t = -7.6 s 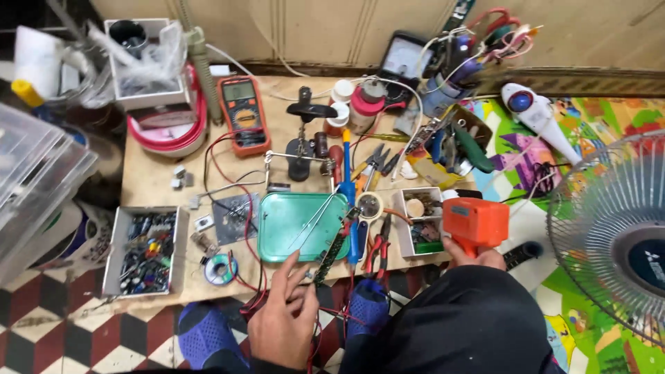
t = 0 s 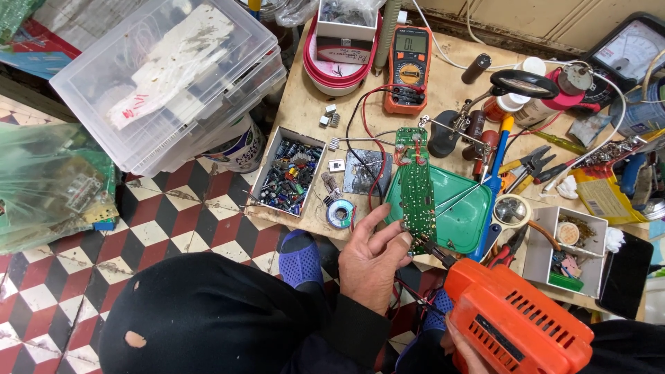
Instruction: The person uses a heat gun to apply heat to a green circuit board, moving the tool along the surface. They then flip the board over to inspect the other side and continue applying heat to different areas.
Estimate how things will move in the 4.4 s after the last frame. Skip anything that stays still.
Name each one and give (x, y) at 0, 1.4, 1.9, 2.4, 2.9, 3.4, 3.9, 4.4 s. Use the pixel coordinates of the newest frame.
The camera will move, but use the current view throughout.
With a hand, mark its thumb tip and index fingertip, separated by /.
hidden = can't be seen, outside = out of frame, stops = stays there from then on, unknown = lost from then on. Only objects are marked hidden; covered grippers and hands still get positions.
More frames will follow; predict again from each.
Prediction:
orange soldering gun: hidden hidden hidden (517, 318) (625, 318) (642, 277) (628, 274) (617, 280)
long green and brown circuit board: (416, 190) (414, 190) (415, 190) (412, 192) (481, 223) (517, 258) (511, 259) (495, 262)
left hand: (406, 235)/(388, 207) (406, 235)/(389, 207) (406, 236)/(389, 207) (404, 239)/(387, 208) (419, 254)/(418, 215) (438, 257)/(457, 235) (438, 261)/(461, 236) (440, 267)/(446, 238)

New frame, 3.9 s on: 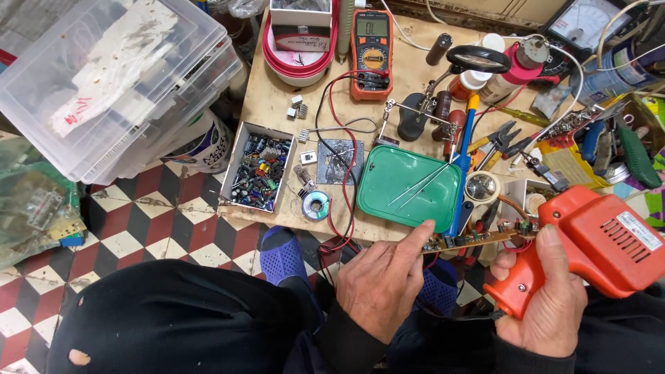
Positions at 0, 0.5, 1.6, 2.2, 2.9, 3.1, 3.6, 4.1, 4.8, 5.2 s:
orange soldering gun: (587, 242) (579, 248) (575, 247) (577, 251) (581, 247) (578, 245) (569, 245) (568, 242) (582, 246) (585, 248)
long green and brown circuit board: (479, 238) (465, 242) (478, 242) (472, 246) (472, 245) (470, 246) (467, 248) (471, 253) (470, 244) (467, 257)
left hand: (410, 247)/(428, 221) (413, 253)/(414, 224) (431, 265)/(433, 243) (433, 268)/(434, 244) (430, 276)/(427, 242) (431, 279)/(425, 240) (430, 281)/(425, 239) (440, 283)/(440, 249) (420, 267)/(430, 251) (438, 290)/(438, 258)
right hand: (547, 231)/(552, 220) (542, 237)/(545, 225) (521, 236)/(524, 233) (511, 238)/(519, 238) (518, 242)/(526, 239) (518, 243)/(528, 233) (518, 244)/(525, 225) (519, 238)/(517, 218) (518, 239)/(516, 230) (521, 237)/(513, 223)

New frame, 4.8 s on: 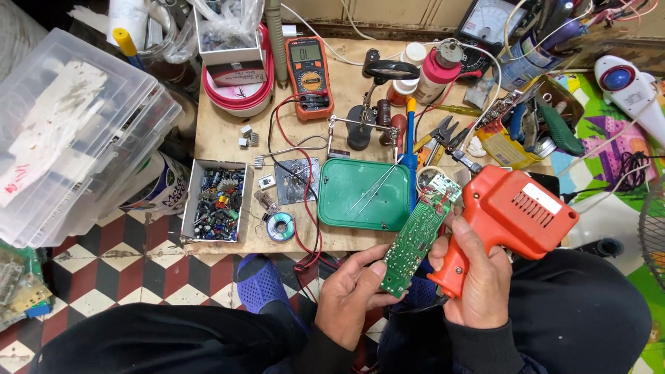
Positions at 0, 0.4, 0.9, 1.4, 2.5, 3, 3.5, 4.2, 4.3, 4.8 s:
orange soldering gun: (509, 216) (510, 218) (498, 215) (500, 214) (421, 264) (417, 264) (413, 263) stops
long green and brown circuit board: (420, 234) (416, 246) (420, 231) (393, 214) (348, 205) stops
left hand: (379, 265)/(390, 248) (396, 282)/(392, 252) (393, 269)/(389, 256) (365, 251)/(367, 249) (336, 229)/(343, 226) (337, 231)/(345, 228) (336, 231)/(344, 228) (337, 232)/(344, 229) (337, 233)/(342, 231) (335, 233)/(338, 233)
right hand: (456, 220)/(456, 213) (456, 218)/(451, 207) (437, 217)/(421, 209) (439, 215)/(428, 204) (386, 288)/(386, 284) (384, 286)/(385, 283) (380, 286)/(380, 288) stops

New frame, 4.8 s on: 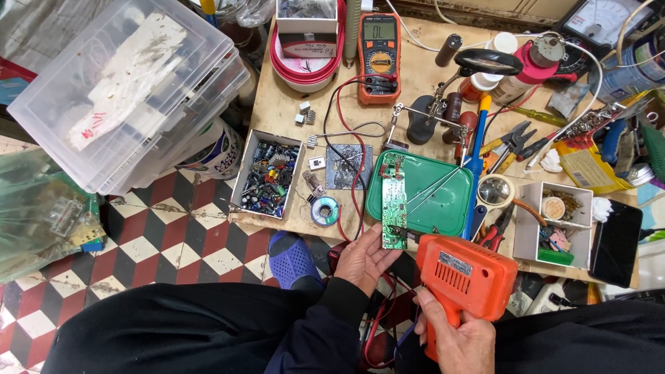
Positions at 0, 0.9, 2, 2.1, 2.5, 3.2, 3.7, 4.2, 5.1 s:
orange soldering gun: (465, 277) (459, 275) (477, 274) (477, 273) (566, 239) (580, 228) (585, 233) stops
long green and brown circuit board: (394, 202) (398, 202) (401, 200) (400, 202) (400, 202) (400, 202) (404, 199) (420, 206) (416, 206)
tiny teal electronic component: hidden hidden hidden hidden hidden hidden (354, 222) (407, 238) (412, 235)
left hand: (378, 228)/(380, 228) (379, 229)/(381, 227) (373, 228)/(373, 223) (372, 227)/(372, 223) (363, 225)/(363, 221) (361, 221)/(360, 212) (349, 229)/(350, 220) (401, 247)/(401, 235) (408, 245)/(407, 233)
right hand: (423, 292)/(420, 294) (420, 292)/(416, 296) (436, 287)/(426, 293) (437, 286)/(425, 294) (544, 239)/(509, 250) (571, 235)/(587, 254) (381, 234)/(416, 211) (440, 253)/(438, 226) (443, 251)/(432, 227)

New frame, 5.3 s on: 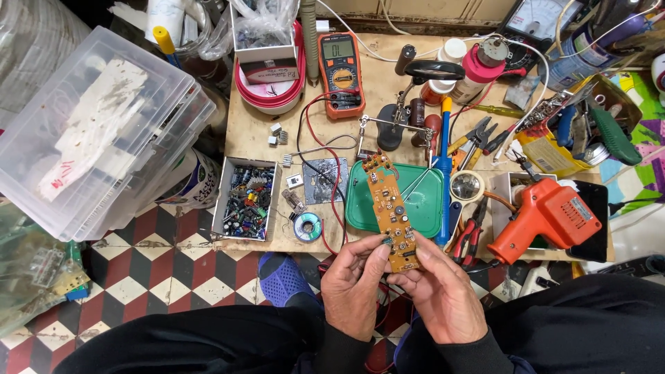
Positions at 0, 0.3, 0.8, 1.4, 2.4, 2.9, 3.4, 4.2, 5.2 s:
long green and brown circuit board: (390, 212) (389, 213) (387, 214) (388, 215) (384, 215) (383, 217) stops
left hand: (384, 251)/(383, 239) (385, 251)/(383, 239) (380, 249)/(381, 238) (379, 249)/(383, 240) (389, 252)/(389, 245) (387, 251)/(388, 246) (385, 250)/(386, 250) (385, 250)/(386, 248) (390, 250)/(392, 251)
right hand: (420, 252)/(411, 230) (420, 253)/(409, 230) (418, 253)/(408, 232) (419, 252)/(407, 231) (406, 259)/(400, 234) (407, 258)/(400, 235) (405, 260)/(399, 235) (401, 262)/(398, 236) (408, 260)/(401, 237)

